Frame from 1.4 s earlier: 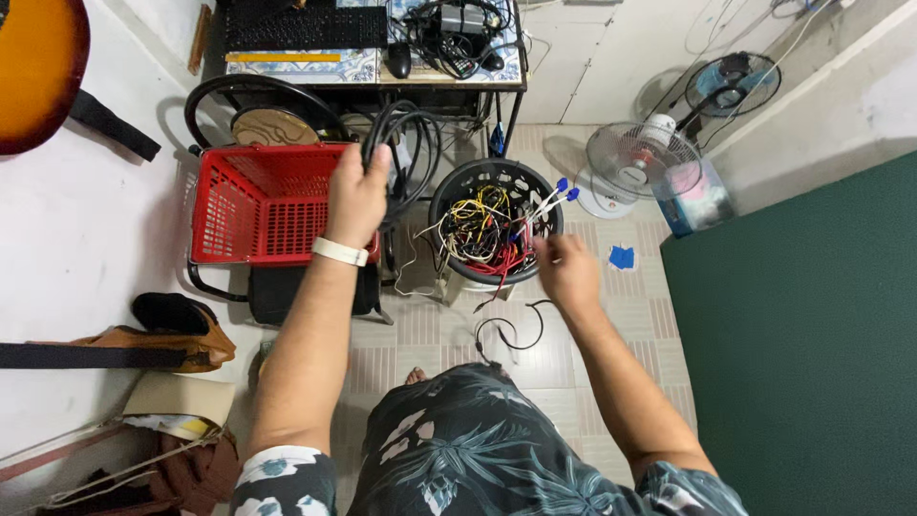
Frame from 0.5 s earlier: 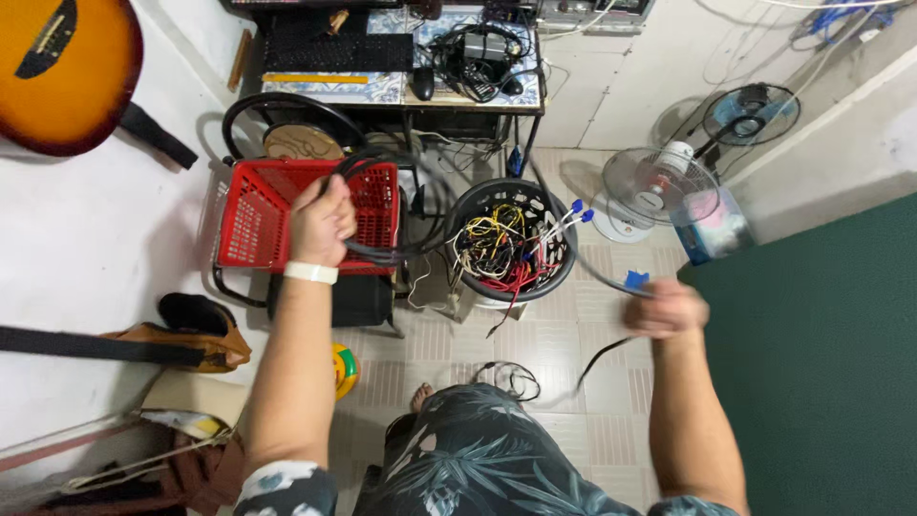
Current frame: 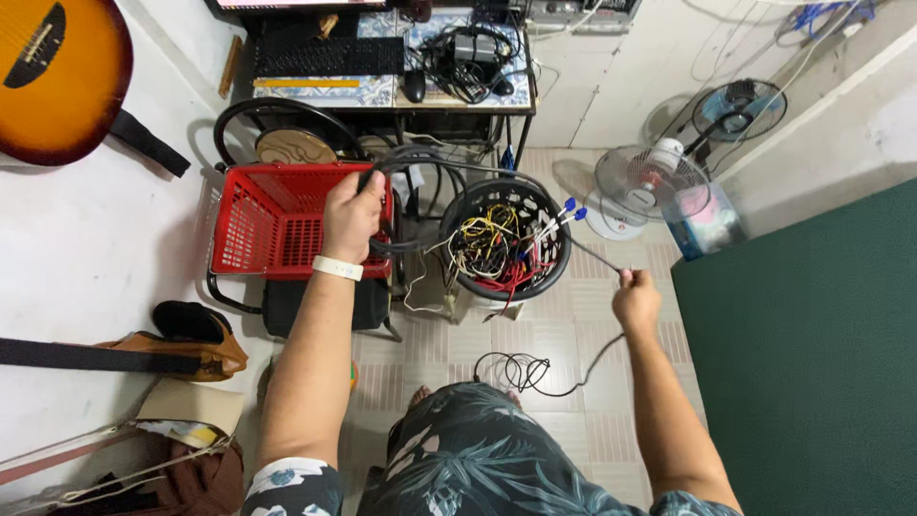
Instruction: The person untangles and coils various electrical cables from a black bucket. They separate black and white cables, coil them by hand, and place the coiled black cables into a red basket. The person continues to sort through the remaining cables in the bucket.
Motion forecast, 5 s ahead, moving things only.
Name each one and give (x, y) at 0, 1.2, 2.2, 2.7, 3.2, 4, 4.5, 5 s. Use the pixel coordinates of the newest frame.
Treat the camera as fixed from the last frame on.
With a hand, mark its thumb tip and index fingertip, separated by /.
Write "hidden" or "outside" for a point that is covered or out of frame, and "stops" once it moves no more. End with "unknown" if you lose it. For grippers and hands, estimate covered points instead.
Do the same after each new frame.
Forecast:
thick black power cable: (415, 201) (462, 233) (492, 243) (471, 278) (470, 277) (379, 185) (461, 242) (464, 267)
left hand: (377, 173)/(378, 189) (459, 216)/(458, 214) (448, 265)/(459, 255) (472, 284)/(482, 284) (472, 227)/(470, 255) (356, 172)/(369, 192) (450, 227)/(456, 240) (465, 264)/(468, 258)
right hand: (622, 269)/(626, 274) (482, 299)/(477, 293) (526, 235)/(522, 233) (515, 254)/(503, 228) (496, 252)/(499, 227) (535, 310)/(535, 315) (490, 229)/(495, 228) (500, 235)/(500, 221)

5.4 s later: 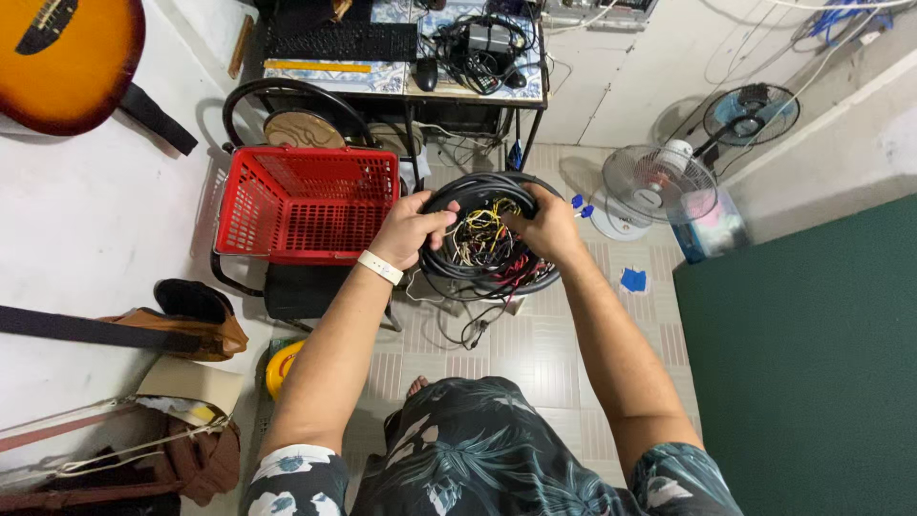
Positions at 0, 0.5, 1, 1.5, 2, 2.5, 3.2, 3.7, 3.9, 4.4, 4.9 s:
thick black power cable: (484, 229) (480, 254) (498, 231) (485, 259) (488, 253) (496, 258) (459, 216) (437, 210) (435, 207) (498, 272) (490, 249)
left hand: (451, 218)/(454, 213) (458, 246)/(470, 234) (432, 218)/(447, 231) (448, 234)/(467, 248) (477, 236)/(472, 243) (465, 265)/(478, 260) (435, 182)/(428, 196) (429, 185)/(419, 198) (436, 180)/(426, 194) (505, 291)/(494, 253) (491, 235)/(481, 240)
right hand: (505, 222)/(516, 193) (512, 225)/(514, 212) (535, 206)/(534, 205) (519, 225)/(520, 226) (508, 253)/(509, 236) (539, 245)/(528, 231) (507, 347)/(506, 341) (610, 272)/(605, 268) (586, 281)/(587, 276) (521, 304)/(516, 303) (551, 270)/(557, 242)

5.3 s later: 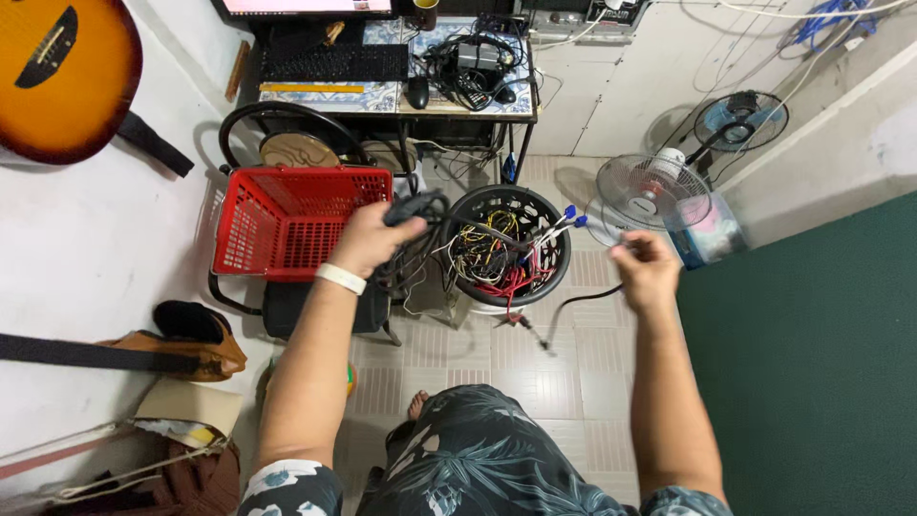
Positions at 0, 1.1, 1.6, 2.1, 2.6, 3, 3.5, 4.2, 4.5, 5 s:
thick black power cable: (415, 229) (374, 221) (396, 221) (386, 212) (462, 273) (473, 264) (472, 251) (470, 247) (470, 253) (468, 265)
left hand: (420, 222)/(413, 222) (367, 186)/(360, 207) (361, 174)/(368, 198) (383, 187)/(379, 197) (430, 223)/(462, 249) (450, 248)/(462, 242) (440, 253)/(452, 233) (438, 254)/(429, 190) (446, 251)/(447, 198) (460, 255)/(466, 225)
right hand: (615, 250)/(624, 241) (603, 308)/(596, 310) (597, 251)/(579, 252) (525, 304)/(525, 299) (518, 246)/(506, 261) (511, 252)/(529, 196) (498, 220)/(499, 212) (505, 246)/(510, 205) (503, 230)/(503, 207) (506, 242)/(487, 222)

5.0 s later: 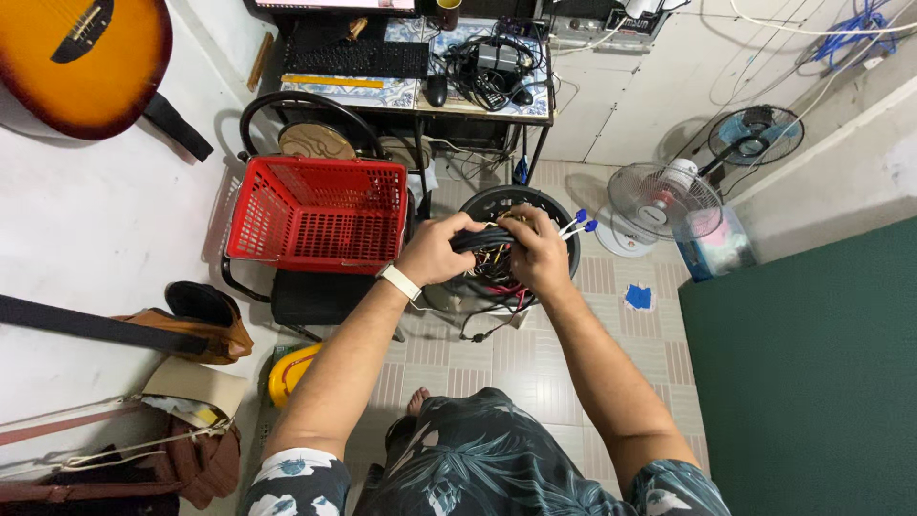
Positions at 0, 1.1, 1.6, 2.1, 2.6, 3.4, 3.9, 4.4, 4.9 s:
thick black power cable: (480, 261) (421, 139) (430, 193) (459, 260) (481, 255) (481, 247) (449, 233) (455, 258) (463, 297)
left hand: (473, 251)/(481, 221) (381, 117)/(381, 131) (444, 188)/(435, 193) (445, 247)/(456, 241) (448, 267)/(456, 246) (443, 248)/(448, 233) (406, 224)/(403, 218) (418, 242)/(416, 238) (431, 267)/(433, 267)
right hand: (520, 241)/(502, 219) (492, 315)/(490, 315) (494, 277)/(495, 269) (484, 244)/(487, 203) (498, 219)/(505, 210) (527, 236)/(520, 193) (505, 294)/(500, 273) (500, 272)/(500, 272) (544, 195)/(531, 202)

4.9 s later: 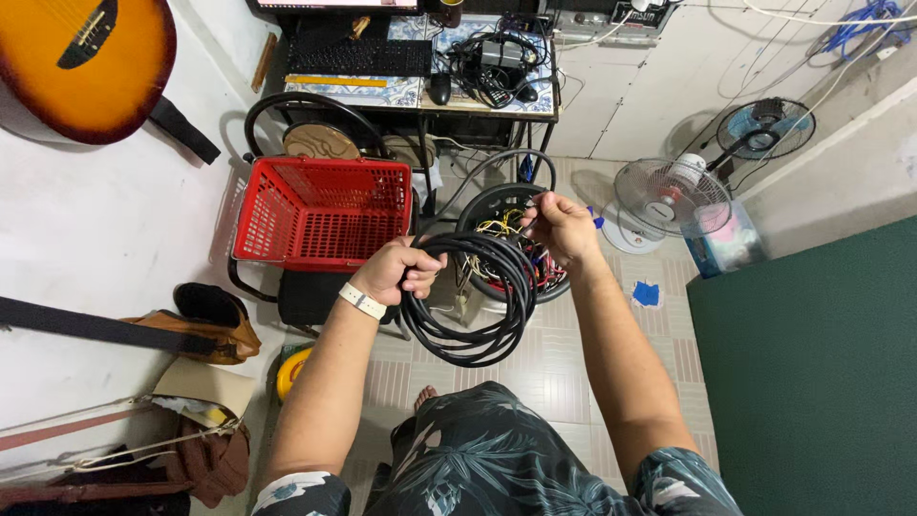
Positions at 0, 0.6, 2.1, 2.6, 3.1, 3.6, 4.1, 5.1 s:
thick black power cable: (467, 294) (470, 306) (436, 208) (448, 218) (458, 229) (461, 235) (462, 242) (476, 223)
left hand: (435, 263)/(437, 264) (439, 278)/(442, 275) (414, 212)/(405, 215) (405, 217)/(402, 211) (411, 226)/(411, 218) (410, 229)/(421, 219) (430, 237)/(415, 213) (435, 227)/(434, 229)
right hand: (550, 193)/(537, 200) (545, 202)/(534, 210) (486, 273)/(487, 272) (534, 242)/(533, 244) (547, 221)/(537, 220) (485, 267)/(474, 259) (471, 283)/(462, 268) (512, 218)/(515, 210)

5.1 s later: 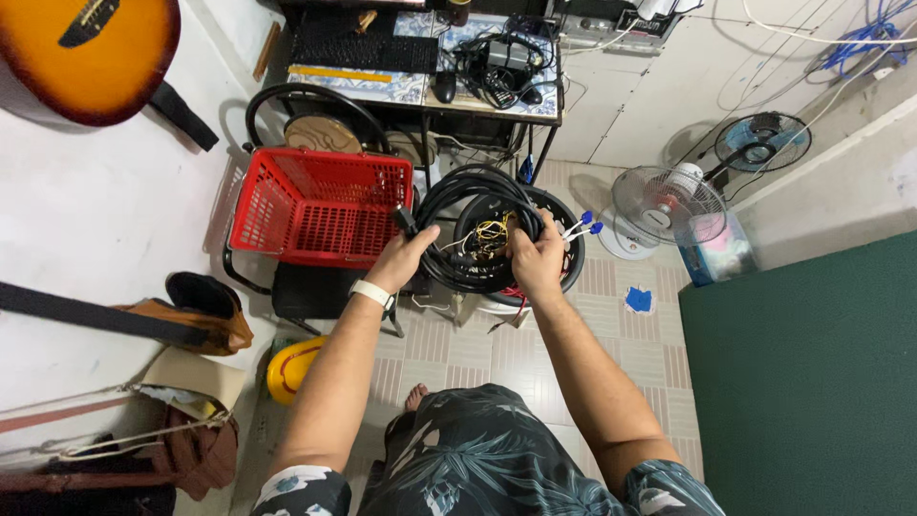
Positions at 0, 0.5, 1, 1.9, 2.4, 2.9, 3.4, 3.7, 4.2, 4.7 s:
thick black power cable: (476, 229) (457, 233) (431, 209) (347, 186) (340, 190) (349, 263) (339, 257) (304, 176) stops
thin white cable: (430, 295) (430, 295) (430, 295) (430, 295) (430, 295) (430, 295) (506, 278) (465, 233) (471, 235) (482, 236)
left hand: (434, 231)/(433, 233) (427, 255)/(435, 250) (409, 268)/(411, 229) (409, 270)/(390, 254) (356, 256)/(341, 237) (346, 298)/(339, 302) (351, 304)/(326, 298) (379, 280)/(375, 272) (408, 288)/(408, 278) (411, 326)/(413, 317)
right hand: (511, 224)/(515, 216) (500, 237)/(506, 232) (495, 231)/(499, 228) (449, 254)/(455, 248) (442, 254)/(448, 239) (561, 328)/(561, 322) (527, 336)/(532, 329) (484, 291)/(487, 281) (494, 265)/(493, 262) (509, 233)/(507, 232)

